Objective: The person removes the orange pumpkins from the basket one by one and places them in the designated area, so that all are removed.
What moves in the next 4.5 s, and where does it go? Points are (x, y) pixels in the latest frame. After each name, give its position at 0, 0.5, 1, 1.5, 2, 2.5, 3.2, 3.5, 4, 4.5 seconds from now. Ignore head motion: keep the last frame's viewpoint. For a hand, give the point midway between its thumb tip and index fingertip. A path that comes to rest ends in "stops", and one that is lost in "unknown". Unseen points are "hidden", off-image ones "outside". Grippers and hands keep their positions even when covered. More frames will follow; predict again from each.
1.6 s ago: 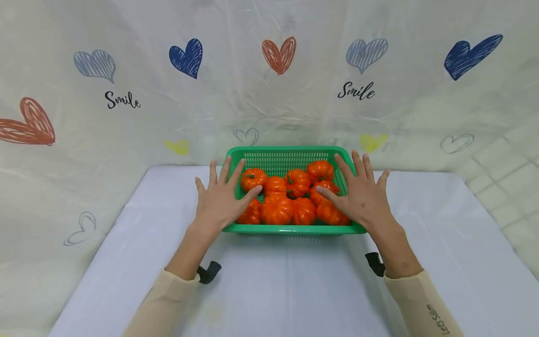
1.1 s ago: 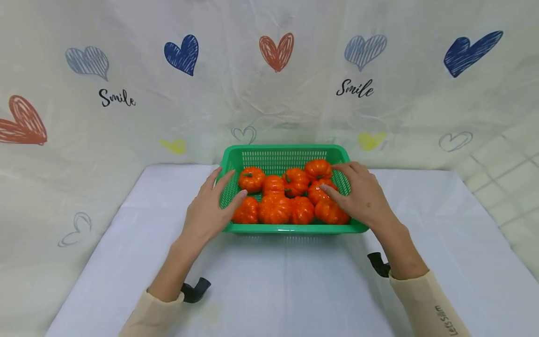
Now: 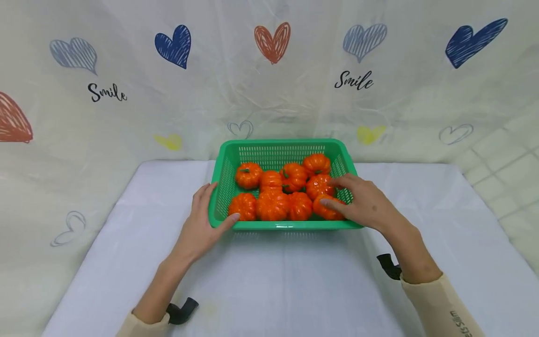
small orange pumpkin: (328, 208) (327, 206) (329, 205) (329, 203) (338, 189) (351, 176) (355, 178) (355, 179) (363, 175) (385, 173)
right hand: (333, 194) (329, 199) (333, 203) (331, 194) (340, 183) (352, 174) (353, 174) (355, 177) (367, 173) (391, 170)

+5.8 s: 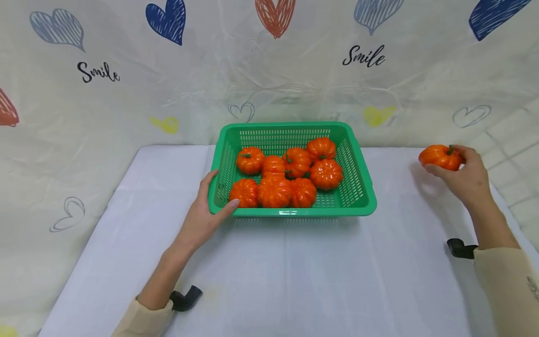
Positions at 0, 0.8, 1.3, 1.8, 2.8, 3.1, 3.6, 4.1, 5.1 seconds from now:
small orange pumpkin: (440, 158) (434, 160) (433, 160) (429, 162) stops
right hand: (452, 153) (448, 155) (447, 156) (456, 147) (428, 140) (416, 142) (396, 145) (376, 153) (330, 178)

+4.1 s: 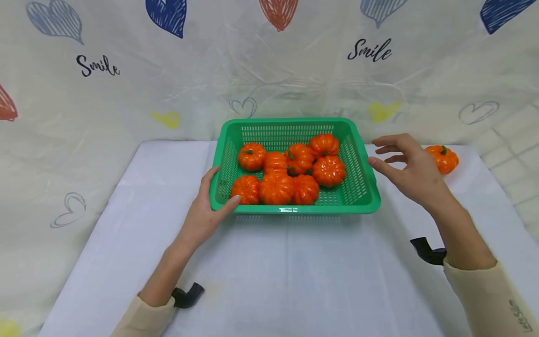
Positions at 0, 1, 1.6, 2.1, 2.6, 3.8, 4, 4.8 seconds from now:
small orange pumpkin: (277, 189) (277, 189) (277, 189) (277, 189) (277, 189) (281, 179) (283, 173) (303, 162)
right hand: (380, 151) (333, 176) (315, 185) (304, 185) (294, 186) (292, 176) (295, 169) (310, 159)

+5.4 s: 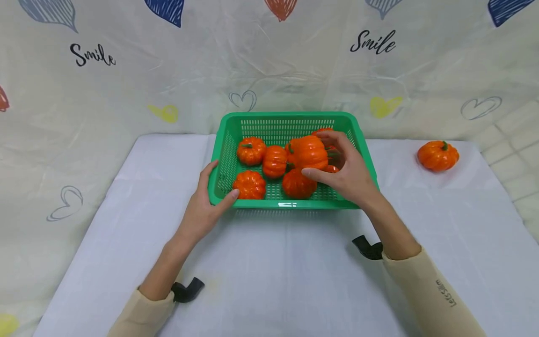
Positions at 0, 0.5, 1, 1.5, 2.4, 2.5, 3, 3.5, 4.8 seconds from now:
small orange pumpkin: (308, 154) (312, 154) (325, 152) (337, 146) (380, 139) (386, 140) (408, 138) (402, 145) (399, 156)
right hand: (318, 152) (320, 153) (328, 147) (340, 142) (388, 135) (394, 135) (416, 134) (411, 141) (411, 154)

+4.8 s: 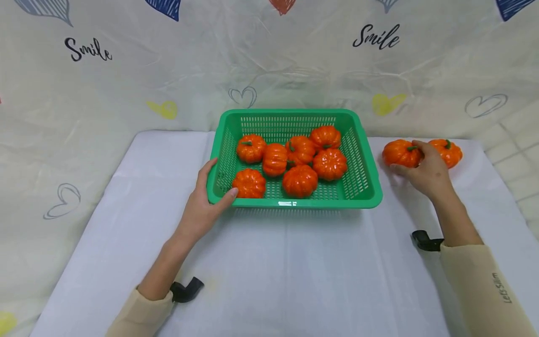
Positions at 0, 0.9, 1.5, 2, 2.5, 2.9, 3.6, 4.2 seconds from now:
right hand: (413, 153) (413, 150) (423, 137) (402, 132) (374, 144) (352, 156) (333, 172) (321, 182)

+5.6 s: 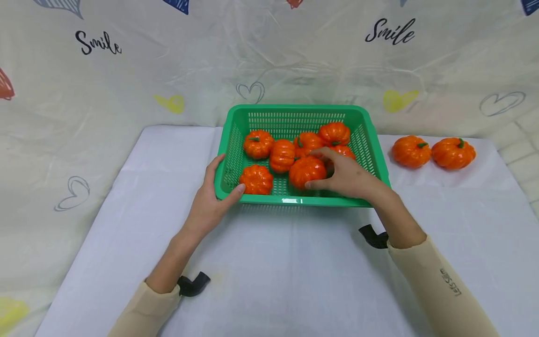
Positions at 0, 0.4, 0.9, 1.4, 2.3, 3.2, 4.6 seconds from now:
small orange pumpkin: (307, 174) (313, 159) (323, 149) (332, 143) (337, 138) (335, 144) (404, 147)
right hand: (314, 170) (320, 156) (331, 143) (335, 141) (343, 130) (339, 138) (410, 139)

